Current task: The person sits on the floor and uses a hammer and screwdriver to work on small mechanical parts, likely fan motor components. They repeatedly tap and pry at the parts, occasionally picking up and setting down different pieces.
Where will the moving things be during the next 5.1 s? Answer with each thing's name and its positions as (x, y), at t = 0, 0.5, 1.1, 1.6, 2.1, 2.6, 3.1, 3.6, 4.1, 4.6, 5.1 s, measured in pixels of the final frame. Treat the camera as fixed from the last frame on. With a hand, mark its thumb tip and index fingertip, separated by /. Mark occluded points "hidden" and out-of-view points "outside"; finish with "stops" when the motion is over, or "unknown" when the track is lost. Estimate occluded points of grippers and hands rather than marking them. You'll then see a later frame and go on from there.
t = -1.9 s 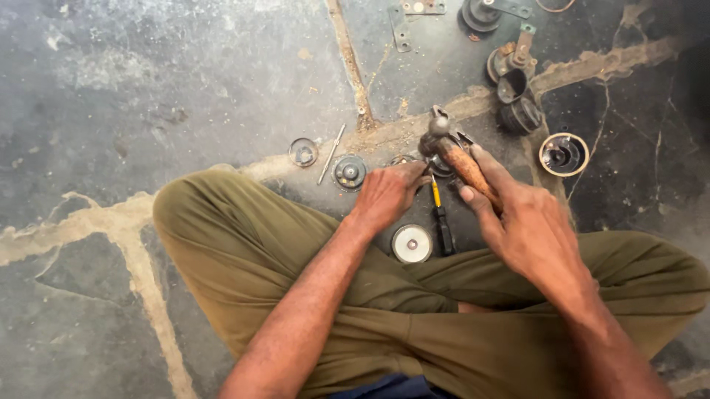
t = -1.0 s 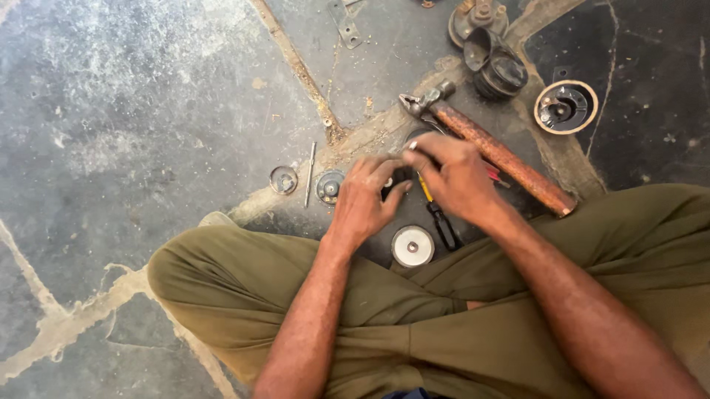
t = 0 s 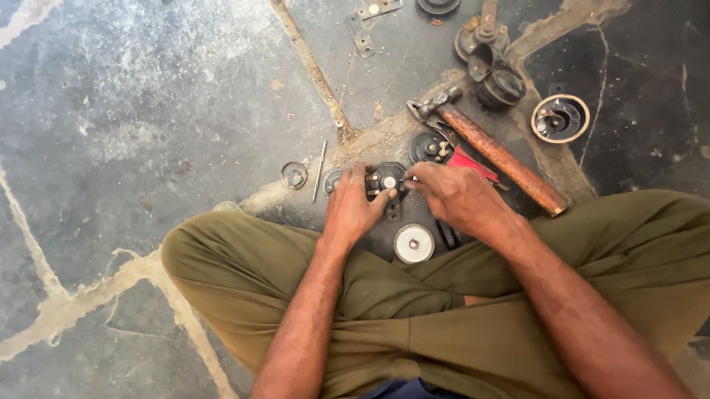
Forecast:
ball-peen hammer with wooden handle: (490, 149) (490, 149) (500, 141) (473, 202) (458, 209) (472, 192) (493, 194) (438, 198) (471, 194) (468, 192) (495, 207)
left hand: (394, 193)/(372, 165) (402, 192)/(404, 176) (407, 190)/(401, 181) (407, 191)/(408, 180) (403, 192)/(405, 179) (399, 191)/(402, 179) (406, 189)/(406, 181) (408, 189)/(405, 184) (405, 193)/(402, 183) (407, 189)/(406, 176) (400, 186)/(405, 173)
right hand: (413, 188)/(413, 174) (410, 195)/(405, 182) (480, 134)/(494, 123) (477, 212)/(480, 181) (459, 220)/(456, 176) (462, 212)/(470, 166) (452, 201)/(467, 151) (445, 203)/(448, 162) (454, 205)/(471, 176) (458, 209)/(474, 183) (466, 214)/(486, 180)

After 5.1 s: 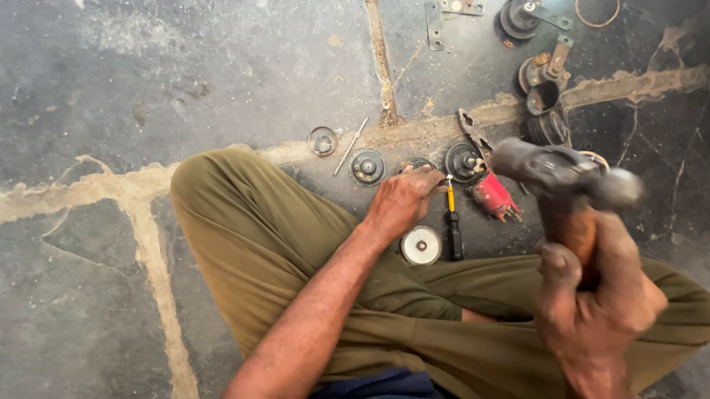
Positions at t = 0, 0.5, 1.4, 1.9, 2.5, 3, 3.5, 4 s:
ball-peen hammer with wooden handle: (572, 231) (554, 217) (494, 202) (529, 199) (500, 206) (518, 203) (525, 192) (531, 180)
right hand: (546, 231)/(573, 203) (523, 211)/(549, 181) (489, 200)/(503, 163) (515, 208)/(538, 173) (494, 199)/(515, 158) (497, 196)/(517, 153) (502, 200)/(522, 160) (504, 166)/(521, 142)

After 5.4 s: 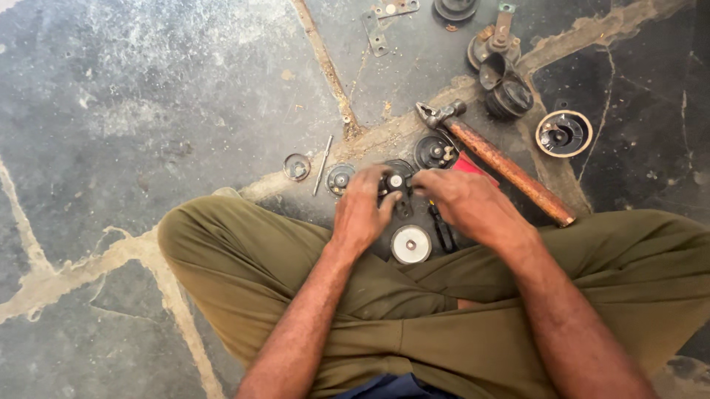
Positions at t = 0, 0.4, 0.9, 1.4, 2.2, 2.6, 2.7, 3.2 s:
ball-peen hammer with wooden handle: (499, 163) (499, 163) (496, 159) (497, 154) (511, 178) (494, 207) (487, 208) (467, 200)
left hand: (397, 196)/(388, 169) (403, 199)/(407, 180) stops
right hand: (427, 195)/(417, 182) (424, 203)/(404, 186) (465, 163)/(484, 128) (460, 145)/(479, 118) (496, 199)/(518, 158) (482, 222)/(505, 171) (471, 224)/(487, 168) (456, 214)/(459, 161)

